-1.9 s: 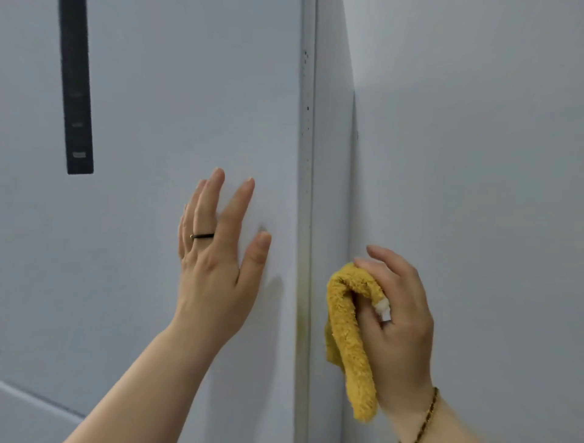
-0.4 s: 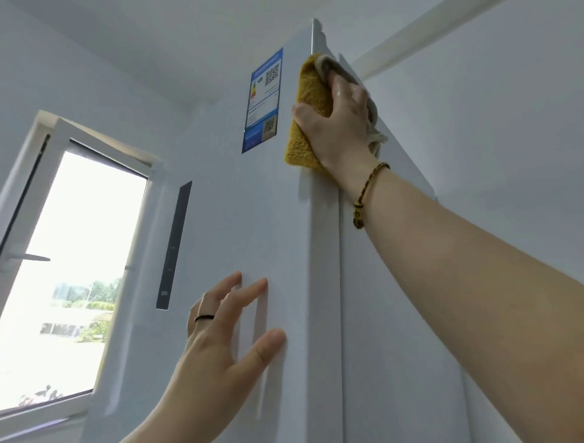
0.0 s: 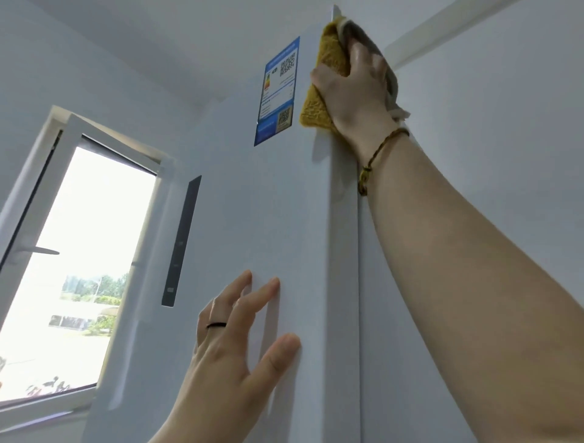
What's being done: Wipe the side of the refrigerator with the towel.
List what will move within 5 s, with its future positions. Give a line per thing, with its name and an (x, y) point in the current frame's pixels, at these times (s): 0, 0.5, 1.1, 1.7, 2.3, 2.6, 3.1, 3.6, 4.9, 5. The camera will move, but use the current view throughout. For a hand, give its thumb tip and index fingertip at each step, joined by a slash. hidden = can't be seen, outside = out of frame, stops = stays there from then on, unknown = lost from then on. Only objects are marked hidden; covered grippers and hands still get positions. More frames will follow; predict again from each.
yellow and grey towel: (336, 66) (335, 99) (340, 284) outside outside outside outside outside hidden hidden
left hand: (295, 377)/(274, 270) (298, 361)/(283, 278) (272, 355)/(278, 292) (276, 385)/(265, 317) outside outside outside outside unknown
right hand: (314, 62)/(346, 31) (316, 93)/(348, 64) (321, 288)/(343, 230) outside outside outside outside unknown

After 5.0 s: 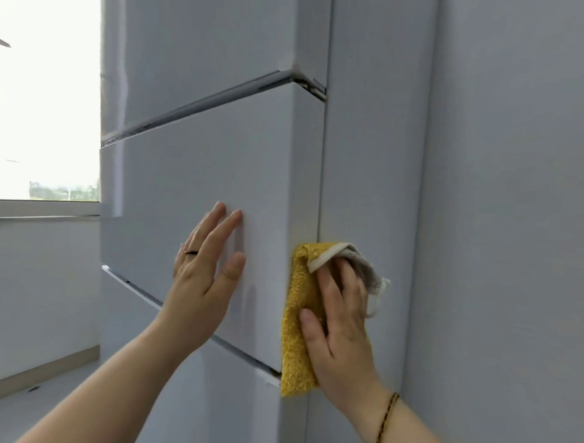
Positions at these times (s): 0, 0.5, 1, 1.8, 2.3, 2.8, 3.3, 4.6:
yellow and grey towel: (312, 300) (294, 238) (290, 293) (295, 359) outside outside outside outside
left hand: (244, 259)/(252, 215) (250, 264)/(235, 211) (244, 274)/(247, 220) (237, 392)/(235, 331) (248, 413)/(239, 346) (251, 418)/(238, 343) (251, 413)/(235, 349) outside/(232, 432)
right hand: (297, 305)/(300, 256) (280, 239)/(290, 190) (273, 298)/(290, 241) (284, 369)/(307, 311) outside/(316, 399) outside outside outside/(300, 433)

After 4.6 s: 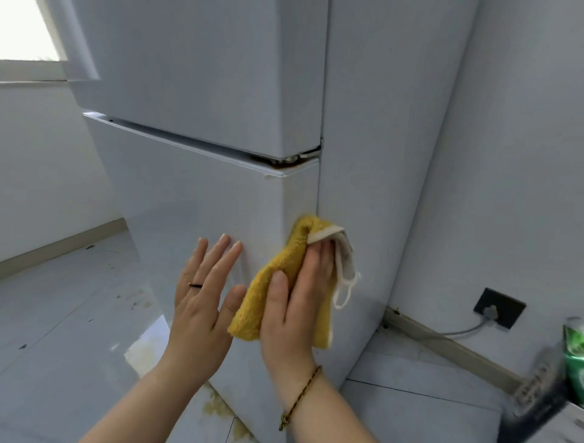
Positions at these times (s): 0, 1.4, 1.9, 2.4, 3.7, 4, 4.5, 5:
yellow and grey towel: (290, 265) hidden hidden hidden (287, 441) (295, 399) (295, 378) (297, 378)

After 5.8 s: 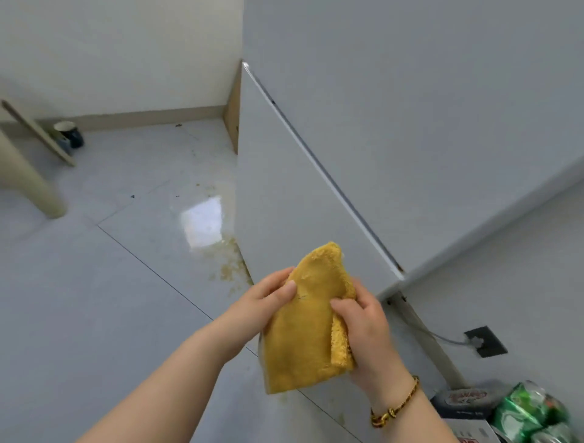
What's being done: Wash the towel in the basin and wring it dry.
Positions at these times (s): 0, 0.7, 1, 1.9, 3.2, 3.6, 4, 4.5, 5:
yellow and grey towel: (308, 322) outside outside outside outside outside outside outside outside
left hand: (298, 276)/(304, 264) outside outside outside outside outside outside outside outside
right hand: (329, 305)/(309, 285) outside outside outside outside outside outside outside outside

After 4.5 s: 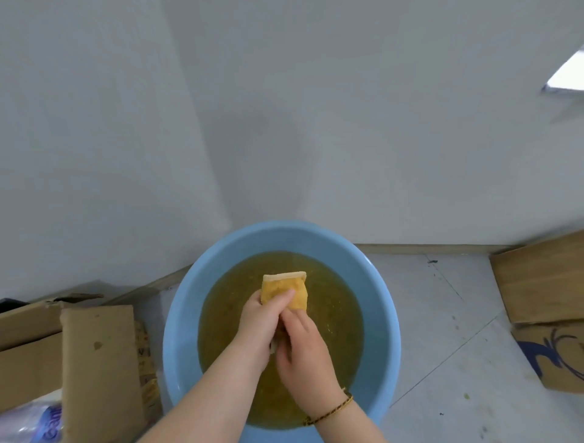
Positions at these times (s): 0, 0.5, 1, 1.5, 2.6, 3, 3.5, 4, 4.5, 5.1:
yellow and grey towel: (285, 294) (302, 303) (307, 311) (296, 330) (303, 311) (302, 312) (300, 314) (307, 314) (344, 295) (402, 289)
left hand: (294, 286)/(288, 285) (284, 265)/(296, 274) (311, 256)/(316, 257) (297, 282)/(313, 309) (316, 298)/(281, 306) (306, 281)/(301, 270) (319, 259)/(307, 284) (322, 259)/(322, 281) (346, 294)/(349, 282) (404, 308)/(417, 273)
right hand: (270, 332)/(259, 305) (290, 330)/(295, 325) (283, 322)/(306, 306) (293, 350)/(287, 336) (320, 338)/(326, 316) (279, 311)/(291, 308) (274, 337)/(285, 336) (282, 334)/(295, 336) (313, 321)/(325, 298) (410, 280)/(413, 284)

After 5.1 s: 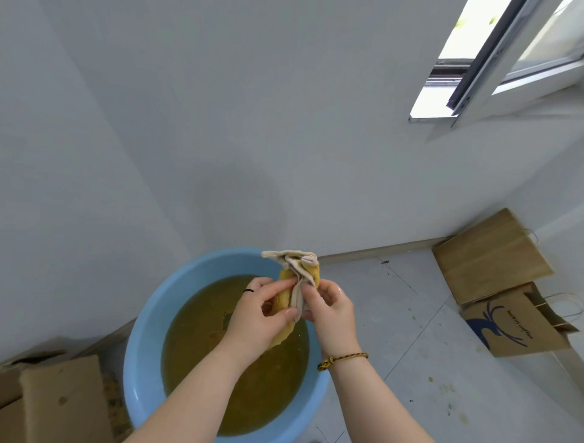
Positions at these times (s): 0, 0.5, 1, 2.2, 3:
yellow and grey towel: (294, 288) (310, 304) (326, 300) (337, 325) (314, 321)
left hand: (297, 302)/(300, 274) (311, 288)/(307, 284) (304, 279)/(312, 279) (298, 293)/(293, 285) (297, 306)/(284, 289)
right hand: (302, 280)/(301, 283) (316, 282)/(310, 289) (357, 276)/(349, 286) (384, 316)/(376, 307) (316, 308)/(320, 293)

